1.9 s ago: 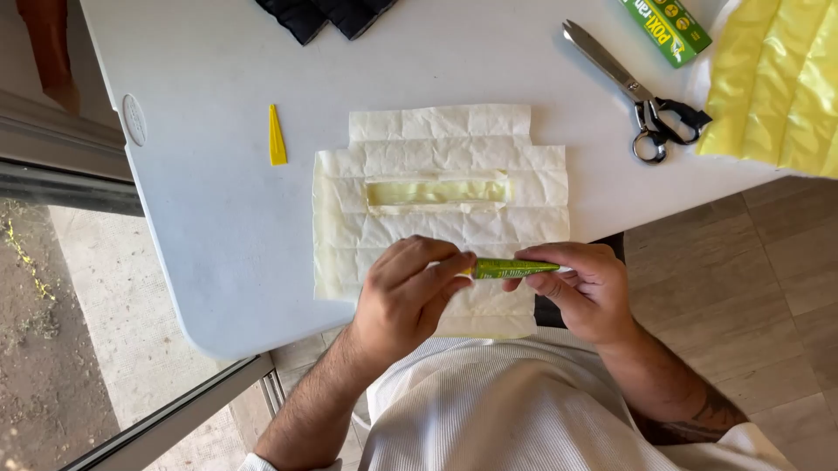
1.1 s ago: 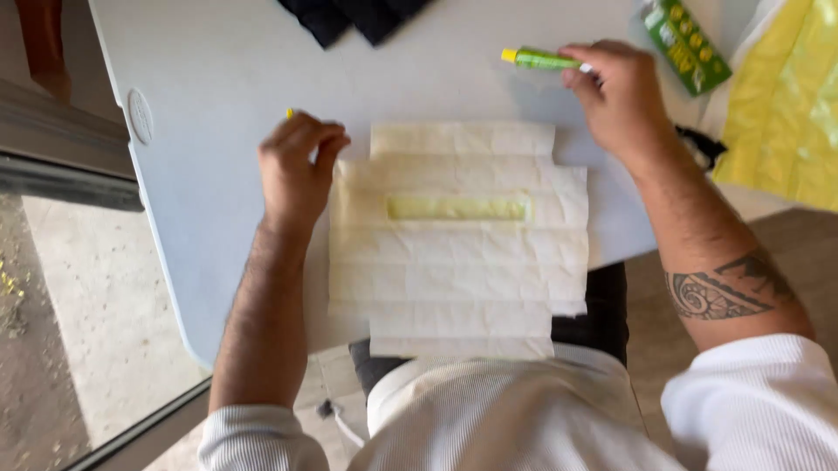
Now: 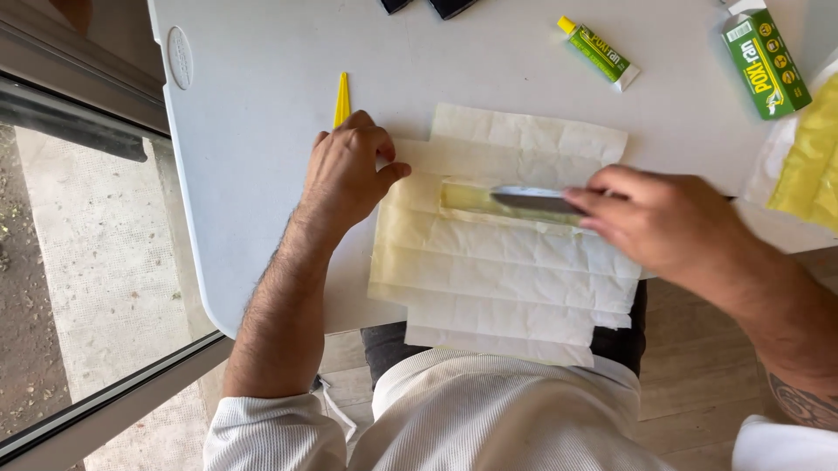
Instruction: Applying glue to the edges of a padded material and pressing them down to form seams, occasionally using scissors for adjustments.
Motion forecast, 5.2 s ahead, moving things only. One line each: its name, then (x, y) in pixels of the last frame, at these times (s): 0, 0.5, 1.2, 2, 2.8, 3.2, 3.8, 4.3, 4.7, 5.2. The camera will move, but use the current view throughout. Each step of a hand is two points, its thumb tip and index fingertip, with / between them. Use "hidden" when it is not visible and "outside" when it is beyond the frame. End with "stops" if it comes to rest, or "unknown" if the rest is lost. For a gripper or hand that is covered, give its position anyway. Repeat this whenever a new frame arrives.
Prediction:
black-handled metal scissors: (570, 203) (535, 197) (561, 198) (540, 195) (536, 195) (535, 193) (618, 120) (643, 115) stops
white quilted fabric panel: (507, 233) (498, 228) (507, 236) (506, 238) (509, 242) (515, 243) (524, 242) stops
left hand: (404, 167)/(384, 166) (428, 158)/(395, 146) (434, 182)/(432, 97) (434, 182)/(439, 103) (428, 187)/(431, 198) (457, 192)/(445, 198) (446, 183)/(444, 191) (443, 188)/(435, 197) (441, 191)/(431, 200) (437, 194)/(422, 189)
right hand: (588, 225)/(568, 194) (552, 214)/(538, 190) (550, 223)/(556, 181) (519, 211)/(548, 193) (517, 209)/(542, 190) (515, 208)/(545, 192) (598, 137)/(608, 108) (495, 235)/(481, 214) (481, 247)/(474, 215) (480, 249)/(476, 212)

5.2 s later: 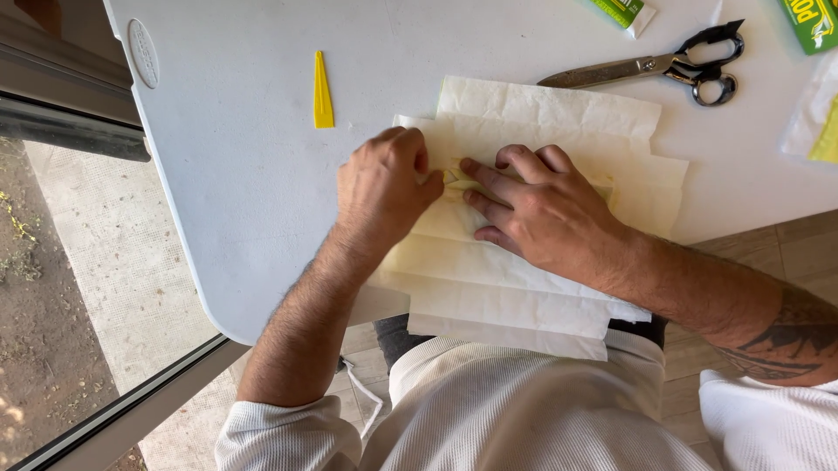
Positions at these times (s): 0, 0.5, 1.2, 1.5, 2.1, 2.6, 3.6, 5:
black-handled metal scissors: (655, 65) (655, 65) (655, 65) (655, 65) (655, 65) (655, 65) (655, 65) (672, 47)
left hand: (429, 177)/(411, 174) (427, 157)/(451, 152) (410, 159)/(429, 162) (415, 166)/(444, 172) (434, 164)/(452, 168) (412, 161)/(430, 172) (436, 169)/(444, 158) (418, 162)/(447, 176)
right hand: (478, 233)/(471, 194) (477, 238)/(472, 196) (479, 236)/(472, 198) (481, 236)/(469, 195) (480, 236)/(470, 196) (499, 203)/(518, 166) (613, 182)/(612, 192) (693, 56)/(682, 29)

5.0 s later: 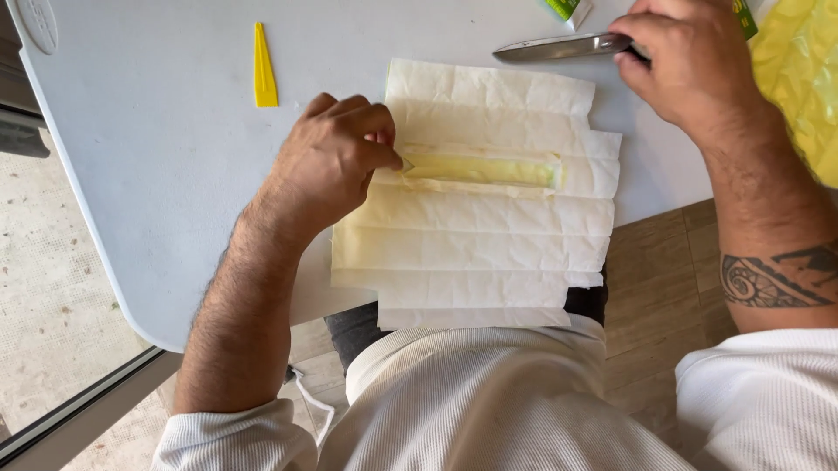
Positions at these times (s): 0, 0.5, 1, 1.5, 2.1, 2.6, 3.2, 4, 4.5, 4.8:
black-handled metal scissors: (605, 43) (750, 155) (536, 159) (456, 159) (456, 163) (459, 169) (427, 161) (412, 168) (413, 166) (418, 164)
left hand: (370, 146)/(401, 161) (420, 110)/(410, 118) (455, 163)/(505, 112) (388, 149)/(417, 131) (393, 172)/(419, 143) (394, 183)/(421, 153) (362, 173)/(381, 154) (405, 187)/(379, 161) (403, 190)/(379, 158) (416, 181)/(378, 160)
right hand: (622, 53)/(613, 27) (686, 182)/(702, 164) (606, 164)/(612, 152) (595, 183)/(590, 177) (583, 173)/(579, 170) (553, 176)/(548, 172) (567, 164)/(548, 168) (561, 176)/(549, 173) (563, 170)/(571, 174) (563, 170)/(561, 176)

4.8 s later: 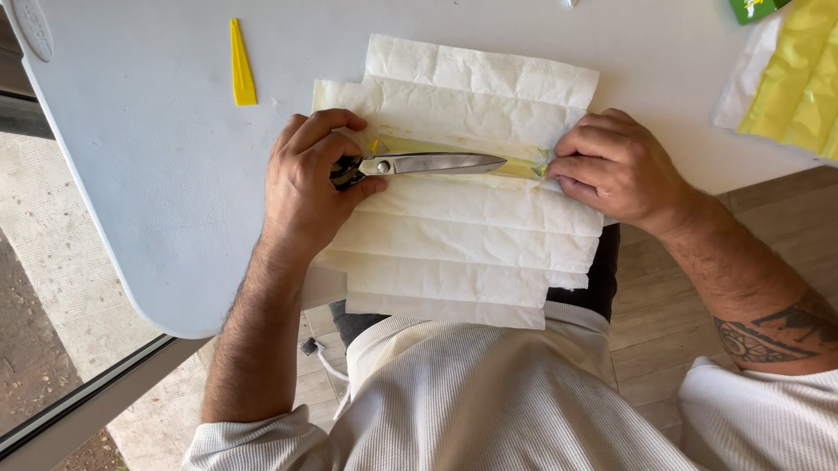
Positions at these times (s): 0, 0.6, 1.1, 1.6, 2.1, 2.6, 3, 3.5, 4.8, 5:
green glue tube: outside outside outside outside outside outside outside outside outside (621, 153)
yellow glue cap: outside outside outside outside outside outside outside outside outside (557, 129)
black-handled metal scissors: (386, 165) (382, 167) (358, 156) (240, 97) (252, 90) (245, 101) stops
white quilted fabric panel: (462, 184) (460, 177) (460, 177) (460, 177) (460, 177) (465, 180) (459, 178) (459, 173) (488, 155) (488, 155)
left hand: (394, 179)/(353, 159) (387, 181)/(351, 160) (354, 160)/(328, 156) (256, 132)/(230, 129) (259, 134)/(233, 120) (428, 271)/(390, 165) (379, 262)/(349, 171) (439, 246)/(408, 130) (366, 226)/(351, 240) (349, 245)/(348, 261)
right hand: (554, 164)/(552, 169) (606, 162)/(590, 162) (619, 189)/(607, 164) (647, 171)/(618, 155) (641, 155)/(622, 150) (543, 264)/(551, 150) (545, 248)/(553, 139) (488, 254)/(503, 128) outside (605, 168)/(636, 132)

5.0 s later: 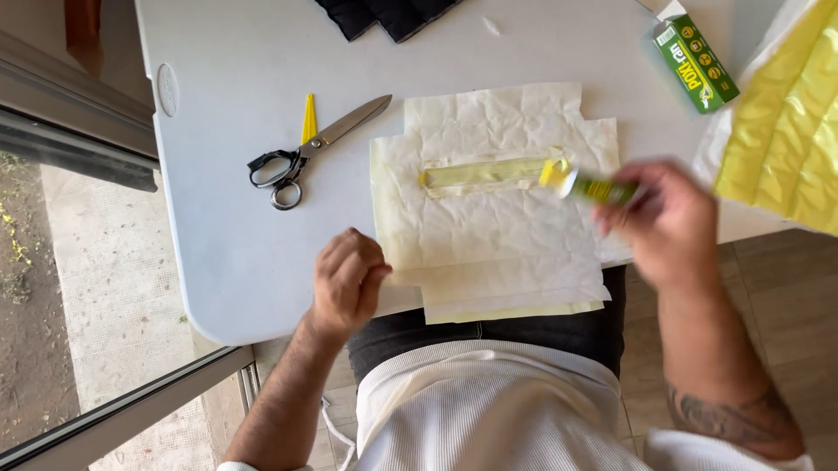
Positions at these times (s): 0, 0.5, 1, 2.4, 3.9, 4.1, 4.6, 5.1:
green glue tube: (602, 191) (533, 302) (535, 291) (512, 300) (580, 129) (597, 128) (587, 129) (559, 132)
yellow glue cap: (553, 175) (479, 299) (483, 304) (451, 298) (403, 165) stops
left hand: (382, 256)/(379, 271) (483, 307)/(478, 292) (484, 307)/(477, 307) (452, 303)/(461, 295) (405, 167)/(402, 165) stops
right hand: (594, 208)/(616, 180) (530, 317)/(546, 287) (559, 298)/(551, 279) (538, 311)/(516, 290) (588, 110)/(603, 140) (606, 107)/(620, 145) (596, 109)/(609, 139) (563, 116)/(580, 138)

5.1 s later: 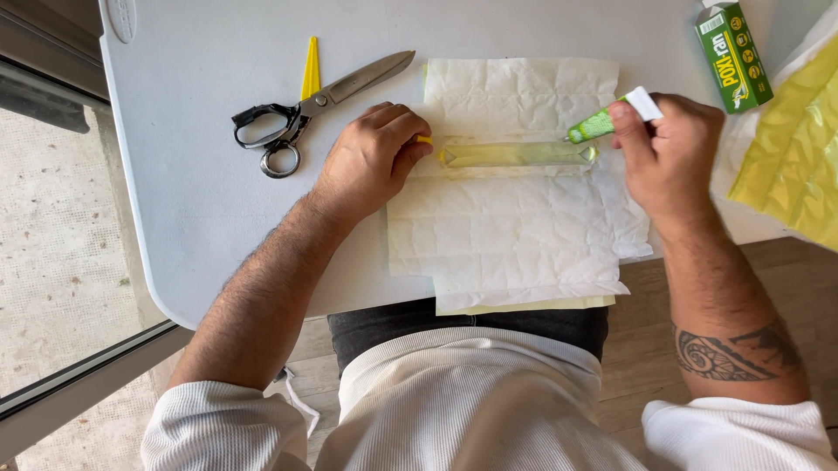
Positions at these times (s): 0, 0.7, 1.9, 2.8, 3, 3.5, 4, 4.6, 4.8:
green glue tube: (606, 119) (595, 117) (478, 122) (476, 118) (481, 121) (483, 131) (496, 131) (491, 133) (522, 130)
yellow glue cap: (424, 139) (424, 140) (422, 141) (421, 141) (421, 142) (421, 141) (426, 148) (451, 207) (451, 207)
left hand: (426, 141)/(424, 138) (424, 142)/(419, 141) (426, 145)/(421, 138) (427, 143)/(423, 142) (429, 143)/(423, 141) (427, 144)/(421, 141) (437, 151)/(425, 146) (449, 208)/(446, 200) (450, 208)/(443, 200)
right hand: (614, 101)/(622, 129) (604, 95)/(613, 129) (484, 104)/(506, 134) (476, 106)/(492, 129) (482, 108)/(501, 132) (484, 110)/(501, 135) (499, 113)/(512, 133) (489, 123)/(499, 129) (517, 120)/(526, 130)

